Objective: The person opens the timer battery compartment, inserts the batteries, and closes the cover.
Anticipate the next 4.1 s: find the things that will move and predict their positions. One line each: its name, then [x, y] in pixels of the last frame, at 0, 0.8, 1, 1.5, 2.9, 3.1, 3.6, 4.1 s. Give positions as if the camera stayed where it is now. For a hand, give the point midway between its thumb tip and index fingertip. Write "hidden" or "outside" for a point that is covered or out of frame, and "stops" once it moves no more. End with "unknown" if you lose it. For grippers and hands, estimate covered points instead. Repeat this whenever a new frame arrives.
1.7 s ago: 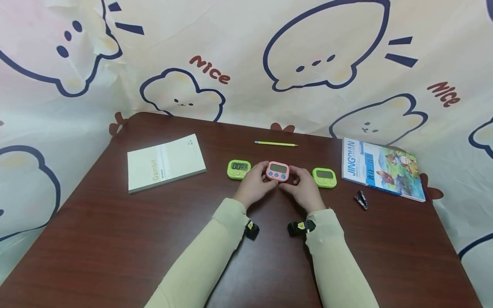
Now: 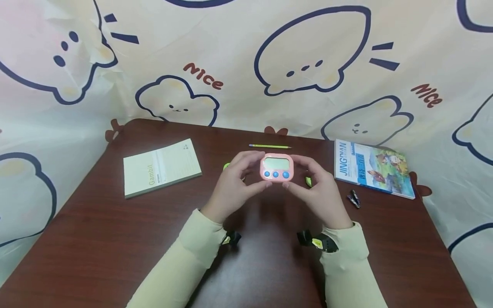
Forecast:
pink digital timer: [277, 168] [277, 176] [277, 175] [278, 176] [270, 176] [270, 177] [269, 179] [269, 181]
left hand: [263, 170] [264, 176] [264, 176] [260, 176] [256, 179] [256, 179] [259, 180] [261, 182]

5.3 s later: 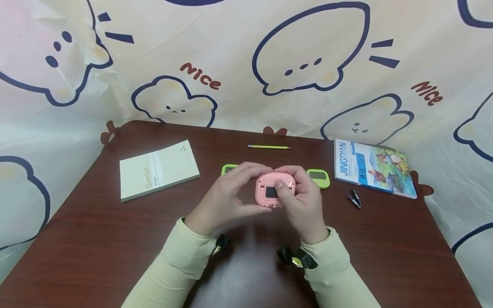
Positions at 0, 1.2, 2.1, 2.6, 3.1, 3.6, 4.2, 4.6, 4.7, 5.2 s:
pink digital timer: [275, 189] [275, 189] [267, 183] [265, 181] [264, 181] [263, 181] stops
pink battery cover: [275, 178] [276, 177] [310, 178] [306, 202] [306, 218] stops
left hand: [267, 192] [268, 191] [258, 185] [256, 183] [255, 183] [254, 183] stops
right hand: [271, 177] [271, 174] [313, 176] [307, 204] [306, 218] [305, 223] [329, 204] [350, 195] stops

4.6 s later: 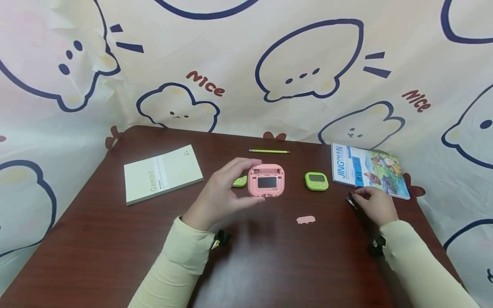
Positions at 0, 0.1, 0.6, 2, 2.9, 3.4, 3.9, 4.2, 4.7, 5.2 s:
pink digital timer: [266, 181] [265, 180] [266, 180] [272, 187] [273, 199] [259, 186] [256, 183] [260, 180] [267, 181] [275, 189]
black AAA battery: [352, 195] [352, 195] [354, 192] [298, 179] [261, 277] [274, 260] [285, 245] [291, 236] [292, 187] [279, 179]
left hand: [257, 182] [256, 182] [257, 182] [264, 188] [269, 193] [251, 180] [248, 178] [251, 173] [257, 174] [267, 180]
right hand: [348, 196] [349, 197] [350, 195] [301, 183] [281, 184] [284, 276] outside [285, 244] [290, 192] [280, 184]

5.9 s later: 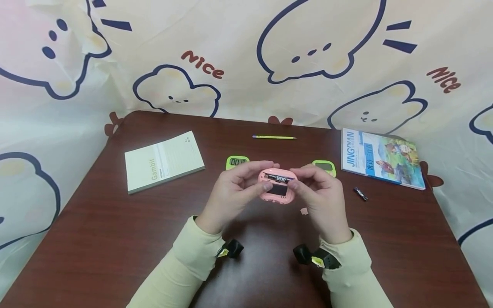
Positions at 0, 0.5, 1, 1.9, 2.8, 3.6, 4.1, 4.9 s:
pink digital timer: [278, 186] [278, 187] [282, 187] [282, 185] [281, 185] [283, 187] [288, 200] [288, 199]
pink battery cover: [304, 211] [304, 211] [304, 211] [304, 211] [309, 195] [307, 170] [293, 183] [289, 187]
black AAA battery: [278, 179] [278, 179] [284, 177] [284, 176] [283, 176] [285, 179] [289, 191] hidden
left hand: [268, 175] [271, 178] [275, 181] [274, 187] [272, 186] [276, 189] [282, 199] [283, 199]
right hand: [284, 175] [284, 176] [288, 172] [301, 181] [307, 199] [310, 170] [299, 182] [292, 188]

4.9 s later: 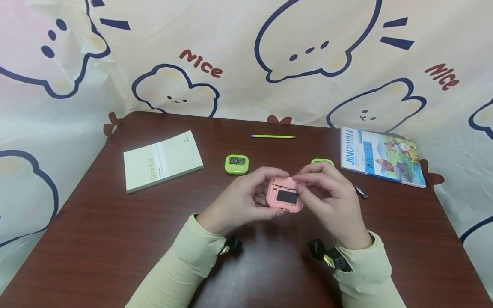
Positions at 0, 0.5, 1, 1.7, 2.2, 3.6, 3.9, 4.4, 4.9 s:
pink digital timer: [286, 195] [280, 186] [280, 183] [282, 183] [284, 186] [281, 187] [285, 184] [282, 181] [280, 179]
pink battery cover: [287, 182] [281, 173] [280, 171] [282, 171] [283, 191] hidden hidden hidden hidden
left hand: [281, 195] [274, 188] [273, 187] [275, 186] [274, 187] [271, 184] [274, 188] [271, 184] [270, 179]
right hand: [290, 184] [281, 187] [280, 186] [280, 187] [282, 184] [288, 178] [291, 174] [292, 172] [283, 180]

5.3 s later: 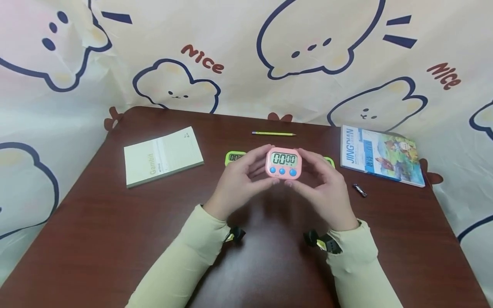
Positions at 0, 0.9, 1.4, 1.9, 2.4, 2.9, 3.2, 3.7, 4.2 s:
left hand: [271, 164] [268, 162] [266, 164] [264, 164] [263, 165] [263, 165] [262, 165] [275, 167] [306, 175]
right hand: [286, 165] [279, 165] [277, 167] [278, 168] [278, 167] [277, 168] [278, 168] [299, 165] [327, 162]

